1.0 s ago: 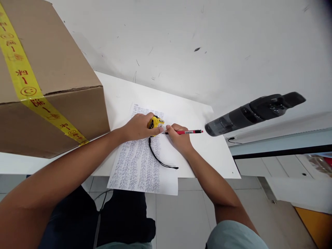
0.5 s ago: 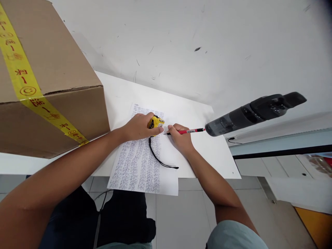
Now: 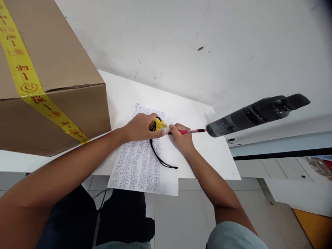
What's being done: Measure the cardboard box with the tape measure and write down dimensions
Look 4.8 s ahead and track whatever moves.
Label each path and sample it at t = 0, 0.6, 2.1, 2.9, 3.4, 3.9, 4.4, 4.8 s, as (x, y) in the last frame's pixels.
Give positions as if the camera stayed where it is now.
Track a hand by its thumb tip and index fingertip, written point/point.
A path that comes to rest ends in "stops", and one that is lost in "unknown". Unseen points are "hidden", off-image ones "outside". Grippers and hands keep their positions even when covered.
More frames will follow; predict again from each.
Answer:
cardboard box with yellow tape: (48, 82) (48, 82) (48, 82) (48, 82) (48, 82) (39, 122) (50, 126) outside
yellow tape measure: (158, 125) (154, 134) (112, 66) (99, 60) (52, 212) (73, 220) (53, 248) hidden
red and black pen: (187, 131) (164, 125) (155, 143) stops
left hand: (165, 134)/(157, 126) (156, 143)/(158, 126) unknown
right hand: (169, 125)/(174, 135) (166, 127)/(164, 121) (128, 15)/(123, 48) (110, 10)/(112, 39) unknown

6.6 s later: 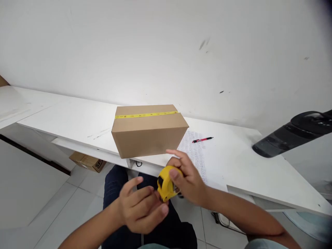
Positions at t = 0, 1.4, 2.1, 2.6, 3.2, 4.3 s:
yellow tape measure: (169, 183) (181, 204) (175, 182) (193, 127) (176, 118) (198, 214)
left hand: (154, 200)/(155, 213) (96, 120)/(97, 115) (136, 201)/(138, 207) (109, 173)/(111, 170) (136, 160)/(136, 142) unknown
right hand: (173, 167)/(168, 151) (172, 179)/(166, 180) (175, 203)/(169, 167) (195, 125)/(190, 116) (175, 116)/(173, 115) (206, 218)/(190, 197)

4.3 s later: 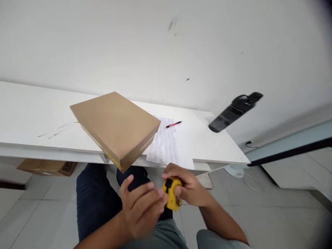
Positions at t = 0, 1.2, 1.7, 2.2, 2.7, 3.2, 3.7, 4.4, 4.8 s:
yellow tape measure: (172, 193) (163, 146) (160, 144) (162, 145) stops
red and black pen: (174, 124) (193, 117) (191, 126) (190, 126) (190, 125) (190, 125) (191, 126) (192, 126) (176, 128)
right hand: (178, 195)/(165, 180) (186, 119)/(182, 121) (177, 125)/(182, 132) (176, 127)/(181, 133) (177, 126)/(182, 133) (177, 126)/(183, 133) (178, 126)/(182, 133) (179, 126)/(184, 132) (182, 126)/(181, 121)

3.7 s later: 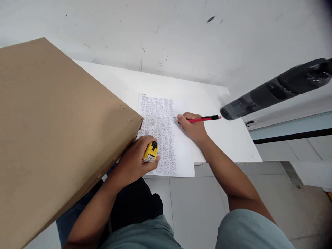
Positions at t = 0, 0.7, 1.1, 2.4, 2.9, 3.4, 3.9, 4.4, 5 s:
cardboard box with yellow tape: (58, 133) (58, 133) (58, 133) (58, 133) (58, 133) (58, 133) (38, 141) outside (41, 137)
yellow tape measure: (151, 151) (150, 151) (151, 156) (147, 87) (138, 105) (153, 203) (146, 151) (148, 147) outside
red and black pen: (199, 120) (200, 119) (173, 117) (153, 161) stops
left hand: (155, 156)/(156, 142) (155, 156)/(157, 141) (158, 161)/(163, 145) unknown
right hand: (176, 116)/(181, 126) (178, 116)/(184, 124) (182, 113)/(181, 105) (152, 93)/(149, 67) (142, 117)/(135, 80) (152, 206)/(151, 161) (143, 176)/(148, 145) (146, 146)/(144, 141) unknown

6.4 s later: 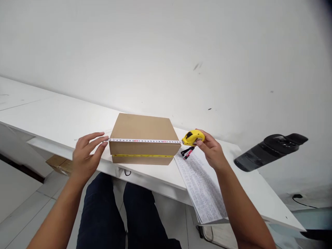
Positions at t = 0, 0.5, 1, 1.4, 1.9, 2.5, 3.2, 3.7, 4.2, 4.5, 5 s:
cardboard box with yellow tape: (144, 138) (144, 138) (145, 140) (148, 154) (137, 128) stops
yellow tape measure: (193, 138) (172, 193) (174, 181) (168, 233) (166, 187) (175, 178) (186, 138) (198, 185) (201, 192) (208, 187) (180, 174)
red and black pen: (188, 153) (188, 153) (188, 153) (188, 153) (188, 153) (188, 153) (188, 153) (188, 153) (188, 153) (189, 149) (215, 157)
sheet of paper with handwriting: (201, 183) (201, 183) (201, 183) (201, 183) (201, 183) (201, 183) (201, 183) (201, 183) (201, 183) (218, 174) (193, 170)
left hand: (103, 144)/(106, 137) (148, 196)/(154, 204) (120, 161)/(115, 152) (115, 112)/(115, 116) (149, 219)/(147, 193) (124, 196)/(131, 193) (127, 160)/(131, 140) (115, 180)/(122, 184) (219, 207)/(214, 185) (217, 197)/(212, 192) (184, 180)/(187, 179)
right hand: (199, 141)/(197, 131) (177, 200)/(174, 175) (181, 183)/(170, 159) (180, 231)/(160, 209) (173, 191)/(166, 169) (188, 180)/(181, 161) (191, 142)/(187, 130) (208, 188)/(197, 176) (207, 187)/(197, 178) (203, 147)/(197, 143) (200, 157)/(200, 158)

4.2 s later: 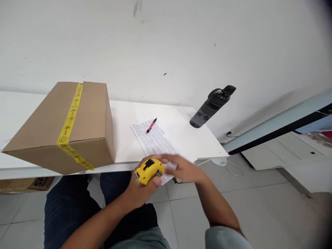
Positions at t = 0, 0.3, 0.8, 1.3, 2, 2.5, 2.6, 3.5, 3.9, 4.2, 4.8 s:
yellow tape measure: (149, 171) (164, 158) (137, 156) (137, 159) (138, 159) (138, 159) (138, 159) (138, 159) (140, 157) (132, 158) (99, 215)
red and black pen: (151, 125) (151, 126) (169, 125) (168, 127) (166, 127) (167, 126) (167, 126) (167, 126) (169, 128) (161, 139) (109, 163)
sheet of paper with handwriting: (156, 144) (163, 147) (151, 151) (153, 153) stops
left hand: (164, 179)/(162, 158) (170, 164)/(168, 160) (141, 161)/(145, 158) (141, 163)/(145, 157) (142, 164)/(145, 159) (142, 163)/(145, 159) (143, 163)/(145, 159) (142, 163)/(145, 159) (143, 161)/(145, 157) (141, 166)/(143, 158) outside/(89, 192)
right hand: (159, 161)/(152, 154) (161, 120)/(156, 117) (157, 131)/(158, 132) (157, 135)/(159, 136) (158, 135)/(159, 136) (158, 134)/(160, 136) (158, 134)/(159, 137) (159, 133)/(160, 136) (159, 133)/(160, 135) (157, 134)/(155, 131) (95, 246)/(100, 202)

